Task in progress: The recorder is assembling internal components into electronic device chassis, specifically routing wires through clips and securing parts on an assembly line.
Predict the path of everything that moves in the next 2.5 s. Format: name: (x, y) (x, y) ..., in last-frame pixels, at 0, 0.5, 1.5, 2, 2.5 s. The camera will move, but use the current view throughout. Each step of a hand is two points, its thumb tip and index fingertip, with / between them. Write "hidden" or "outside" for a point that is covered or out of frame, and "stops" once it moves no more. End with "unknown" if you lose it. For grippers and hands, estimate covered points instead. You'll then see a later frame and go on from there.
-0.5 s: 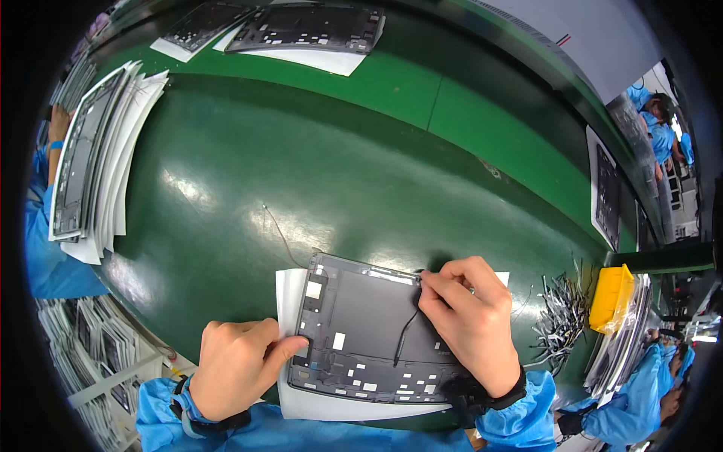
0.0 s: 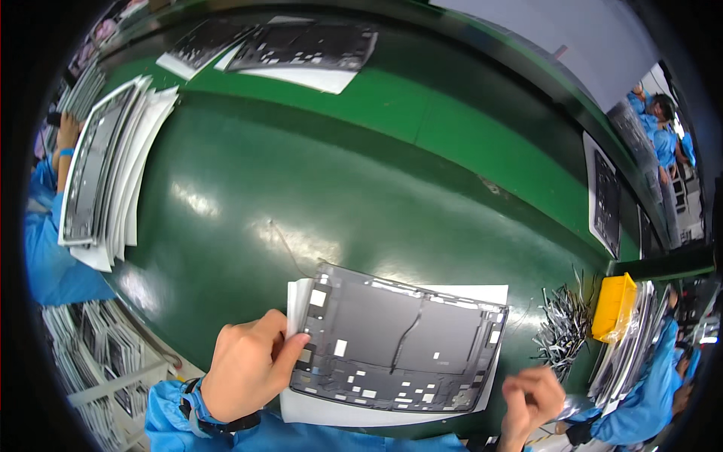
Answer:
dark device chassis on white foam sheet: (395, 342) (559, 224) (589, 164) stops
dark device chassis on white foam sheet: (606, 198) (606, 198) (593, 197) (586, 235) (420, 331)
left hand: (302, 339)/(282, 343) (368, 88)/(367, 84) (563, 183)/(553, 170) (499, 179)/(508, 126) (359, 415)/(374, 385)
right hand: (505, 384)/(510, 379) (483, 415)/(488, 422) (469, 402)/(472, 409) outside/(599, 430) outside

